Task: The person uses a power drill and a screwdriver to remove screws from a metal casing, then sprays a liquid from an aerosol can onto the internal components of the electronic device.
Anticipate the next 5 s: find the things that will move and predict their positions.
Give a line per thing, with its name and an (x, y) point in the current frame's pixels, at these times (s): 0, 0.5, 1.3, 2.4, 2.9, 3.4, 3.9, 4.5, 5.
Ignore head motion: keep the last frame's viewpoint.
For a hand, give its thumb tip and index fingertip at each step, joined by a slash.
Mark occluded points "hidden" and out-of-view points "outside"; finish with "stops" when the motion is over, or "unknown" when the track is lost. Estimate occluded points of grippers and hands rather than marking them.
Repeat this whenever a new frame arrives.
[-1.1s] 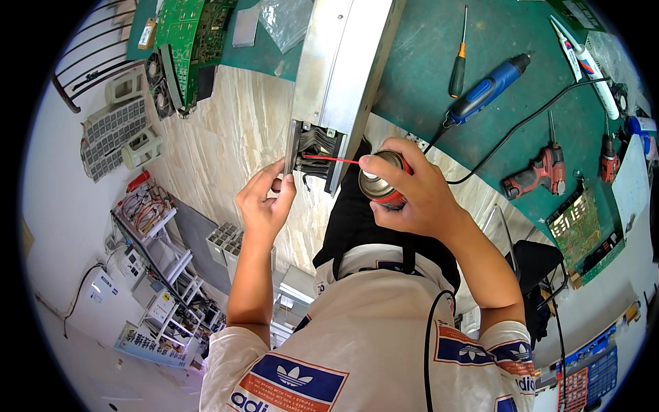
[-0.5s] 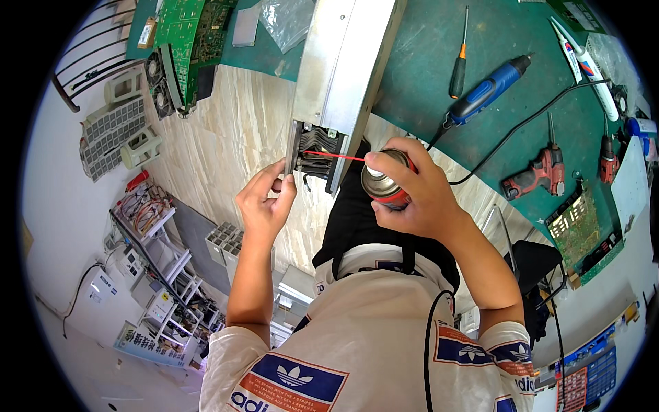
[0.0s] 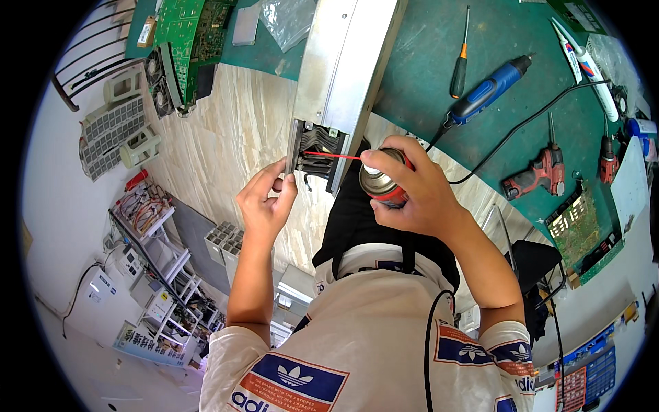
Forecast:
aerosol can with red straw: (387, 177) (391, 179) (396, 181) (360, 227) (352, 218) stops
left hand: (289, 176)/(283, 160) (289, 175)/(283, 159) (291, 174)/(285, 159) (297, 158)/(290, 157) (295, 158)/(291, 155) stops

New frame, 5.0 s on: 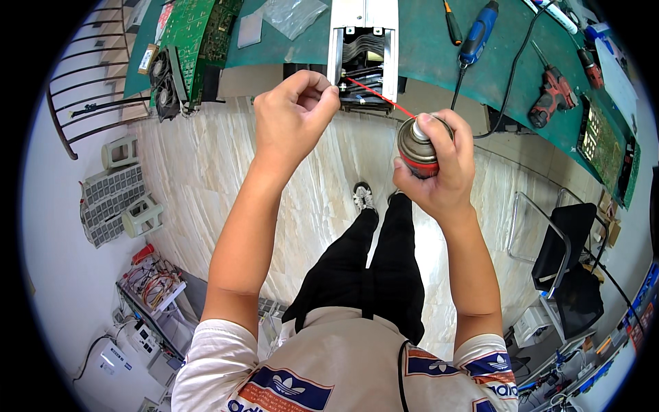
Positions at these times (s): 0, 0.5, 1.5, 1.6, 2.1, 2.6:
aerosol can with red straw: (422, 147) (430, 152) (501, 180) (520, 179) (584, 139) (579, 140)
left hand: (332, 87)/(325, 91) (332, 87)/(325, 90) (325, 90)/(319, 90) (321, 93)/(314, 93) (313, 119)/(302, 107) (335, 216)/(324, 204)
right hand: (405, 157)/(419, 118) (409, 161)/(431, 120) (490, 175)/(548, 174) (516, 173)/(564, 181) (582, 125)/(611, 150) (580, 140)/(605, 160)

